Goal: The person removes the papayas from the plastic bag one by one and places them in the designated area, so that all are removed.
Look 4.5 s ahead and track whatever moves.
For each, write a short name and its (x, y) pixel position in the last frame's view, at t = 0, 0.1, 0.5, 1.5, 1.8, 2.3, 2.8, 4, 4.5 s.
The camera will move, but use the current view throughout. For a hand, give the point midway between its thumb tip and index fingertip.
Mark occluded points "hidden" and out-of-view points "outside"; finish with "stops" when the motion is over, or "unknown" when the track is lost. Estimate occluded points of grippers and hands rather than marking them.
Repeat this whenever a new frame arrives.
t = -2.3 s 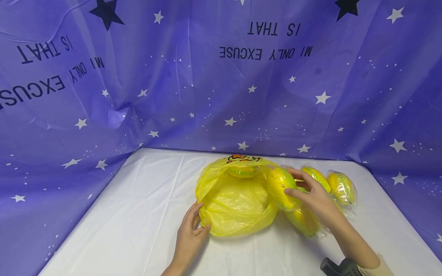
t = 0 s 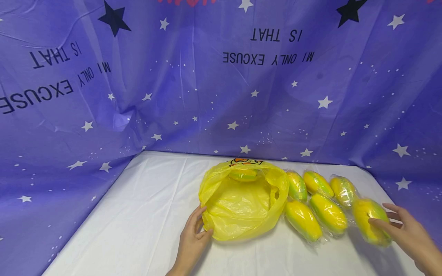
plastic-wrapped yellow-green papaya: (372, 222) (372, 222) (370, 229) (366, 231) stops
right hand: (381, 211) (379, 212) (375, 219) (371, 221) (370, 223) (369, 225) (368, 216) (296, 185) (271, 183)

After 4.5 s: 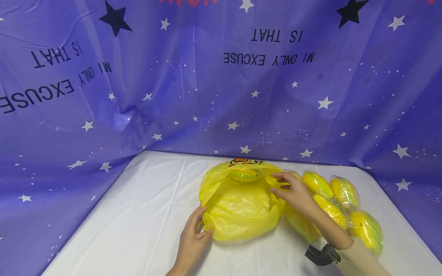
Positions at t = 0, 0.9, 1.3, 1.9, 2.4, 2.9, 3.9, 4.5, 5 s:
plastic-wrapped yellow-green papaya: (244, 174) (244, 174) (242, 175) (240, 175) (239, 175) (239, 176) (242, 187) (247, 194) (255, 196)
right hand: (271, 183) (245, 182) (243, 182) (243, 177) (241, 178) (241, 176) (246, 185) (252, 193) (260, 195)

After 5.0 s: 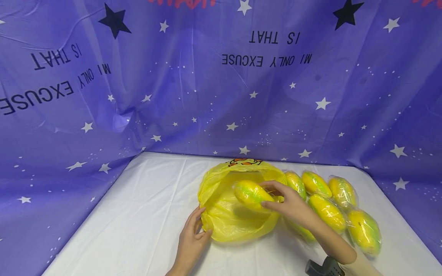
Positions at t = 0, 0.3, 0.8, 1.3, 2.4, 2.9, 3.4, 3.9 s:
plastic-wrapped yellow-green papaya: (253, 196) (261, 195) (272, 194) (288, 196) (335, 198) (360, 197) (370, 196) (377, 199)
right hand: (259, 195) (267, 193) (280, 193) (297, 195) (348, 199) (376, 197) (386, 195) (393, 199)

